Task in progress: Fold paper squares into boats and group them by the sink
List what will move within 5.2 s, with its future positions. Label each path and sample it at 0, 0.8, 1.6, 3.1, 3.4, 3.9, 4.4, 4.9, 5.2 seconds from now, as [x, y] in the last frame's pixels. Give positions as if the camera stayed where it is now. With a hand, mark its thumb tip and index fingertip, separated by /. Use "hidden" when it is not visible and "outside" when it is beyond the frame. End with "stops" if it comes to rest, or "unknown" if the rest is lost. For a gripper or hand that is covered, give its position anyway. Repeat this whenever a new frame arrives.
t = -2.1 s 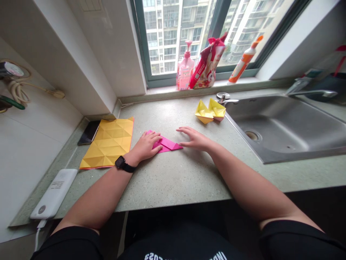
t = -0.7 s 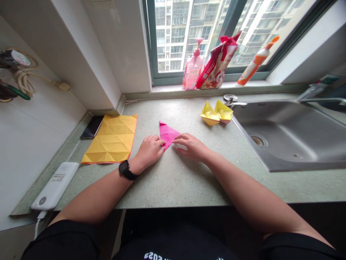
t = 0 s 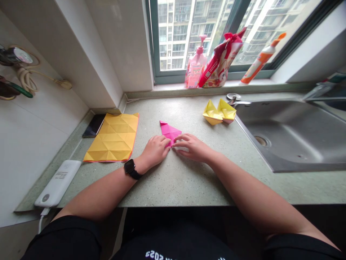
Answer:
pink folded paper: [170, 134] [170, 134] [169, 136] [169, 136] [171, 143] [171, 142] [171, 144] stops
left hand: [170, 147]/[171, 145] [169, 149]/[173, 148] [166, 157]/[167, 159] [165, 156]/[166, 154] [166, 152]/[169, 150] [165, 142]/[168, 136] [164, 144]/[170, 137] [165, 145]/[167, 141] [167, 144]/[171, 140]
right hand: [177, 152]/[171, 149] [175, 150]/[171, 149] [176, 150]/[171, 149] [182, 139]/[178, 133] [179, 144]/[174, 139] [178, 148]/[174, 140] [179, 146]/[175, 144] [178, 147]/[175, 147] [178, 147]/[175, 147]

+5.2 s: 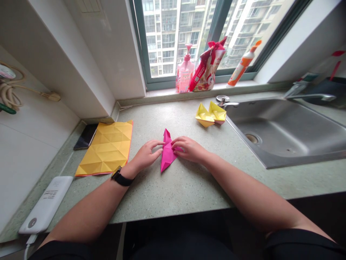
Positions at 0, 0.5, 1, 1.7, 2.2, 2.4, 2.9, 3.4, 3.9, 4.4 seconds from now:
left hand: [162, 150]/[167, 145] [166, 153]/[171, 148] [164, 155]/[176, 146] [158, 149]/[160, 147] [154, 149]/[159, 147] [154, 148]/[159, 148] [157, 152]/[162, 153] [170, 157]/[169, 146] [170, 153]/[171, 140] [171, 152]/[170, 140]
right hand: [174, 152]/[171, 152] [169, 153]/[172, 150] [171, 150]/[174, 145] [177, 146]/[178, 145] [182, 143]/[179, 143] [181, 143]/[176, 144] [182, 148]/[173, 150] [173, 155]/[169, 146] [169, 152]/[166, 138] [169, 148]/[167, 137]

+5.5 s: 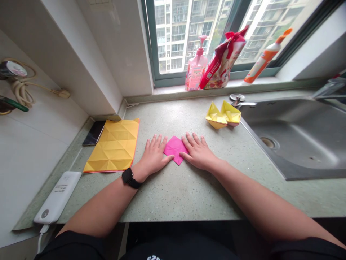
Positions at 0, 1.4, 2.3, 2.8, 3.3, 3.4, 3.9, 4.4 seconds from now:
pink folded paper: [176, 149] [176, 154] [176, 159] stops
left hand: [173, 157]/[167, 138] [167, 155]/[170, 157] [169, 151]/[168, 155] [170, 152]/[173, 146] [168, 156]/[176, 149] [166, 156]/[176, 151] stops
right hand: [179, 153]/[180, 138] [181, 156]/[175, 157] [180, 151]/[181, 155] [178, 148]/[181, 150] [184, 150]/[183, 141] [183, 150]/[183, 141] [174, 154]/[178, 138] [187, 148]/[188, 134]

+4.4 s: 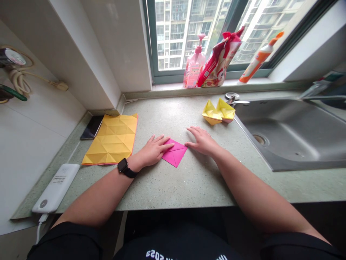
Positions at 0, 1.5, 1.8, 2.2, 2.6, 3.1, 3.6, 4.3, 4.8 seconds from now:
pink folded paper: [174, 152] [171, 152] [172, 152] [173, 152] [171, 153] [171, 147] [173, 142] [175, 144] [177, 134]
left hand: [164, 151]/[174, 147] [158, 149]/[156, 153] [166, 156]/[172, 154] [163, 159]/[163, 157] [162, 151]/[162, 153] [164, 144]/[164, 145] [166, 146]/[167, 147] [167, 147]/[168, 148] [164, 140]/[158, 141]
right hand: [184, 144]/[185, 130] [176, 152]/[173, 154] [177, 153]/[174, 154] [185, 149]/[185, 152] [180, 149]/[178, 148] [179, 146]/[180, 147] [180, 145]/[177, 142] [180, 145]/[173, 141] [175, 148]/[175, 133]

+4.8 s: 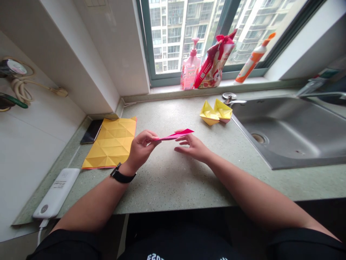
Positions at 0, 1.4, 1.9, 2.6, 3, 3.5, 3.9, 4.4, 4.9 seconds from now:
pink folded paper: [174, 136] [170, 148] [171, 145] [171, 145] [171, 150] stops
left hand: [162, 142]/[156, 142] [159, 148]/[164, 147] [161, 148]/[163, 151] [166, 153]/[170, 153] [169, 151]/[170, 156] [167, 146]/[166, 148] [168, 151]/[171, 150] [169, 155]/[171, 156] [170, 155]/[174, 158]
right hand: [174, 149]/[173, 134] [178, 145]/[171, 147] [180, 146]/[173, 146] [176, 152]/[172, 153] [178, 151]/[179, 155] [176, 147]/[178, 149] [176, 148]/[176, 148] [178, 147]/[176, 147] [173, 153]/[174, 146]

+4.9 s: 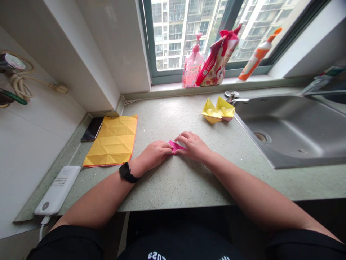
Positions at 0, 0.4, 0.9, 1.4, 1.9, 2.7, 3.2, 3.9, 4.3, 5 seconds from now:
pink folded paper: [174, 148] [174, 148] [175, 148] [173, 148] [172, 149] [173, 148] [173, 148] [171, 144] [166, 143] [172, 141]
left hand: [171, 154]/[175, 156] [171, 155]/[175, 157] [169, 156]/[179, 157] [166, 156]/[172, 159] [154, 155]/[161, 160] [170, 156]/[168, 156] [168, 154]/[166, 154] [167, 147]/[167, 145] [165, 142]/[165, 143] [165, 142]/[168, 137]
right hand: [174, 151]/[175, 144] [179, 151]/[178, 137] [187, 147]/[182, 137] [178, 154]/[172, 148] [179, 154]/[173, 149] [178, 154]/[174, 149] [182, 152]/[178, 147] [179, 145]/[173, 144] [170, 156]/[170, 129] [178, 142]/[174, 137]

